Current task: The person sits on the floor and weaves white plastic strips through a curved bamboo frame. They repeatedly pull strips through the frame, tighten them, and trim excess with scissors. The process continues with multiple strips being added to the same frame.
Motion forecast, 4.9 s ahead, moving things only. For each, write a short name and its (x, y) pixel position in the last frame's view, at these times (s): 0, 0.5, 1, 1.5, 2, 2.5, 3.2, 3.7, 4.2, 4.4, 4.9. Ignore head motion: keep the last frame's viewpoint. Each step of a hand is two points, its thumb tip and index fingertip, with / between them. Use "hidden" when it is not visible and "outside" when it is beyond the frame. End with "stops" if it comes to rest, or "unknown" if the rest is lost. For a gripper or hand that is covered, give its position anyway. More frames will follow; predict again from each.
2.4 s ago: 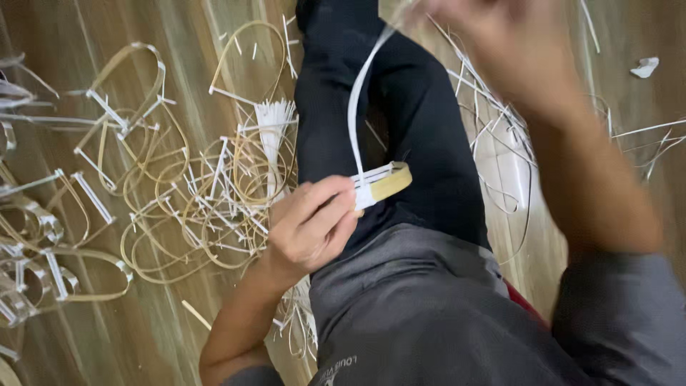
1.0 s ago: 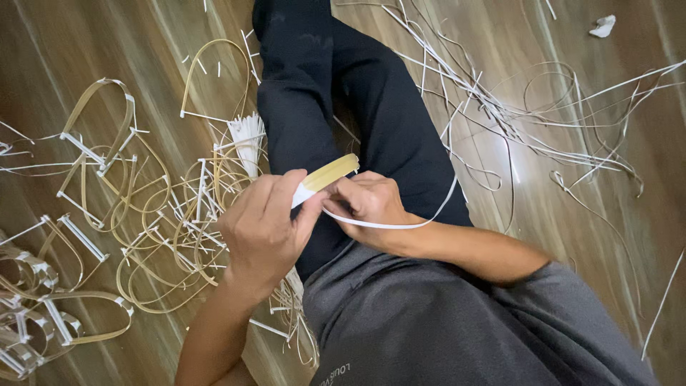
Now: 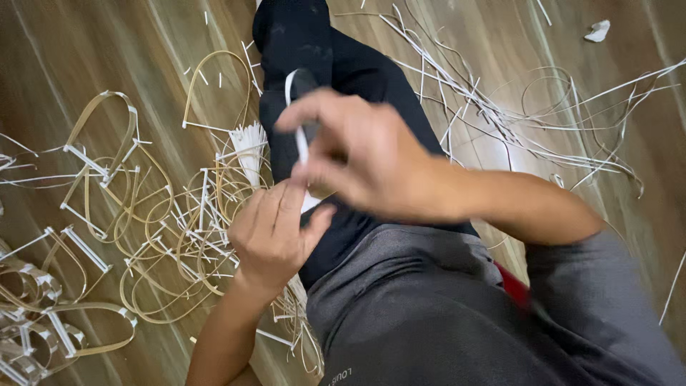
curved bamboo frame with white crossbars: (313, 197) (322, 179) (314, 188) (293, 185) (283, 184) (275, 207) (278, 222) (274, 225) (271, 236) stops
white plastic strip: (298, 129) (248, 301) (330, 314) (239, 298) (342, 305) (240, 320) (233, 335) (300, 328) (317, 338) (327, 334) (356, 308)
left hand: (326, 199)/(299, 176) (303, 198)/(296, 192) (304, 205)/(302, 203) outside (265, 235)/(265, 239) (254, 228)/(249, 235) (243, 259)/(237, 251) (248, 268)/(239, 264) (246, 267)/(243, 266) (252, 268)/(241, 274) (242, 267)/(237, 266)
right hand: (308, 172)/(295, 131) (315, 259)/(306, 188) (317, 198)/(300, 155) (307, 179)/(296, 144) (295, 186)/(283, 149) (282, 212)/(269, 175) (272, 234)/(255, 200) (264, 245)/(248, 216) (267, 252)/(252, 230) stops

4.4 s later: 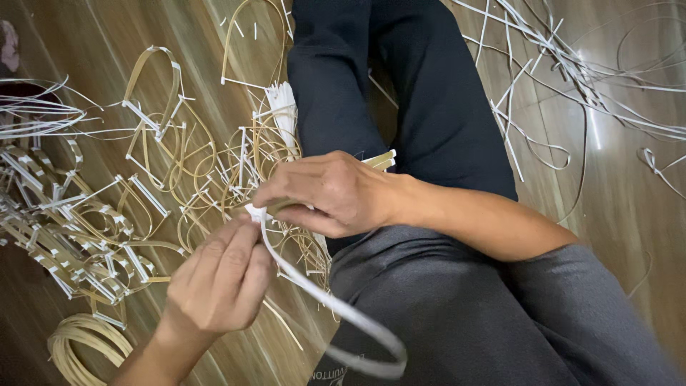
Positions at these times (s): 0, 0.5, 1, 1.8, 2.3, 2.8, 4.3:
curved bamboo frame with white crossbars: (279, 204) (276, 207) (272, 212) (277, 207) (289, 196) (301, 192) (334, 154)
white plastic strip: (332, 302) (364, 280) (343, 326) (273, 257) (198, 116) (248, 148) (290, 308)
left hand: (262, 233)/(252, 238) (253, 231)/(247, 230) (253, 241)/(248, 245) (254, 210)/(252, 198) (123, 163)/(119, 149) (264, 180)/(269, 149) (318, 212)/(309, 209)
right hand: (276, 220)/(259, 198) (275, 221)/(258, 200) (277, 226)/(259, 208) (294, 221)/(280, 211) (313, 205)/(308, 196) (322, 205)/(314, 196) (343, 210)/(333, 184)

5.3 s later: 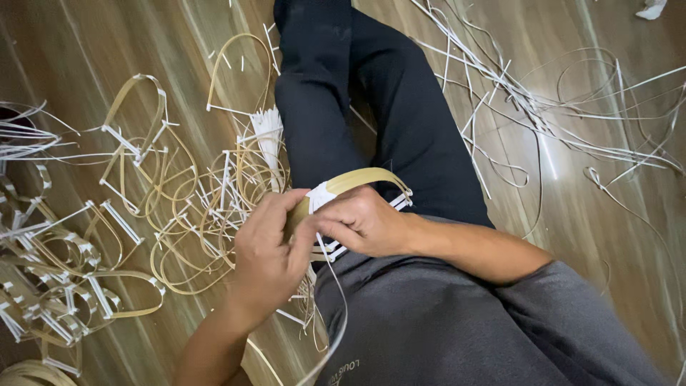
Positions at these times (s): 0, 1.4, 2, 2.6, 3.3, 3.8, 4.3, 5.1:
curved bamboo frame with white crossbars: (334, 189) (303, 225) (330, 258) (331, 265) (328, 258) (325, 264) (321, 266) (319, 262)
white plastic strip: (343, 300) (333, 296) (339, 345) (339, 307) (311, 293) (309, 287) (307, 291) (311, 279)
left hand: (312, 216)/(306, 194) (349, 236)/(354, 235) (372, 285)/(373, 277) (194, 350)/(189, 339) (387, 284)/(382, 273) (384, 276)/(382, 262) (385, 274)/(375, 271) (386, 266)/(380, 261)
right hand: (320, 225)/(317, 226) (357, 243)/(339, 229) (395, 260)/(377, 251) (403, 271)/(378, 259) stops

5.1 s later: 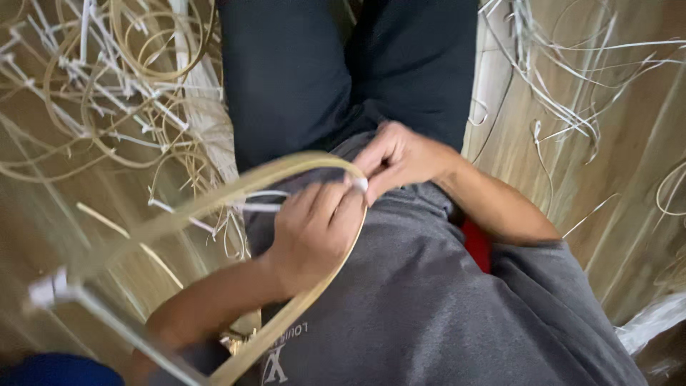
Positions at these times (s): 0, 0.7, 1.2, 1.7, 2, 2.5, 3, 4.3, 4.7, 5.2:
curved bamboo frame with white crossbars: (263, 177) (267, 179) (269, 184) (262, 187) (267, 190) (260, 173) (261, 172) (270, 198) (269, 159) (116, 162)
white plastic strip: (259, 204) (262, 160) (263, 134) (301, 215) (303, 255) (181, 185) (275, 192) (249, 153) (233, 274) (287, 226)
left hand: (359, 201)/(356, 196) (346, 190)/(342, 185) (329, 189)/(326, 178) (337, 193)/(336, 186) (351, 180)/(351, 173) (251, 145)/(241, 148) (316, 179)/(311, 177) (291, 165)/(296, 157) outside/(96, 173) (164, 203)/(157, 201)
right hand: (365, 199)/(344, 183) (362, 198)/(339, 183) (361, 200)/(338, 184) (359, 201)/(333, 184) (359, 202)/(333, 187) (341, 196)/(319, 181) (342, 201)/(320, 189) (329, 208)/(309, 214) (403, 153)/(375, 130) (417, 105)/(419, 109)

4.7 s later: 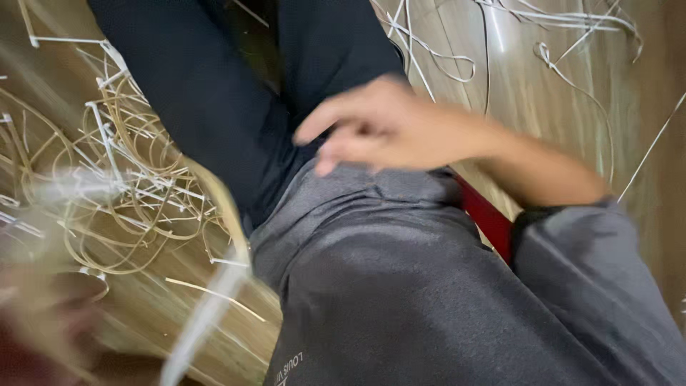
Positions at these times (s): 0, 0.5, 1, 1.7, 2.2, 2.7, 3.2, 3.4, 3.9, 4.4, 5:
curved bamboo frame with white crossbars: (220, 204) (115, 247) (252, 81) (241, 67) (237, 63) (241, 64) (245, 61) (240, 52) (221, 45) (200, 39) (200, 39)
white plastic strip: (204, 316) (256, 256) (293, 213) (274, 192) (277, 198) (281, 204) (233, 174) (232, 177) (270, 196) (272, 145) (319, 161)
black scissors: (398, 51) (398, 51) (381, 23) (402, 143) (370, 183) (356, 162) (427, 16) (415, 43) (400, 48) stops
left hand: outside/(44, 279) (162, 267)/(159, 266) (315, 165)/(301, 154) (306, 152)/(297, 151) (310, 149)/(300, 150) (317, 150)/(306, 152) (286, 153)/(272, 158) (285, 156)/(267, 159) (318, 168)/(308, 169) (107, 208)/(103, 212) (320, 162)/(306, 163)
right hand: (333, 151)/(306, 138) (389, 79)/(396, 81) (360, 56)/(382, 33) (404, 176)/(416, 177) (381, 203)/(387, 219) (363, 184)/(385, 207) (409, 25)/(429, 30) (409, 44)/(418, 39) (349, 171)/(334, 134) (432, 81)/(431, 74) (340, 189)/(325, 165)

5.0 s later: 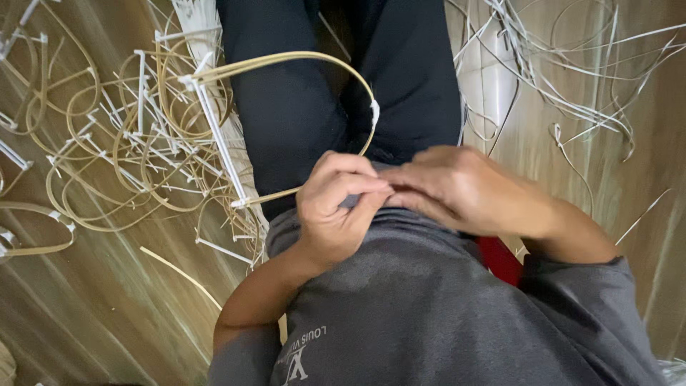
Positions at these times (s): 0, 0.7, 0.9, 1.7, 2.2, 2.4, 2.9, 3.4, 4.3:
curved bamboo frame with white crossbars: (316, 57) (138, 103) (130, 89) (158, 120) (263, 59) (271, 57) (347, 92) (354, 101) (362, 108)
white plastic strip: (386, 182) (340, 157) (459, 167) (457, 157) (448, 153) (450, 156) (362, 137) (414, 150) (375, 180)
left hand: (389, 184)/(382, 181) (202, 172)/(215, 151) (151, 137)/(201, 140) (205, 204)/(229, 197) (264, 148)/(281, 151) (260, 143)/(277, 150) (309, 154)/(319, 166) (319, 161)/(325, 174) (319, 158)/(331, 170)
right hand: (396, 210)/(385, 187) (348, 179)/(332, 147) (278, 213)/(250, 179) (284, 190)/(257, 174) (294, 176)/(299, 160) (293, 169)/(298, 154) (368, 184)/(353, 149) (399, 194)/(401, 156) (393, 199)/(391, 185)

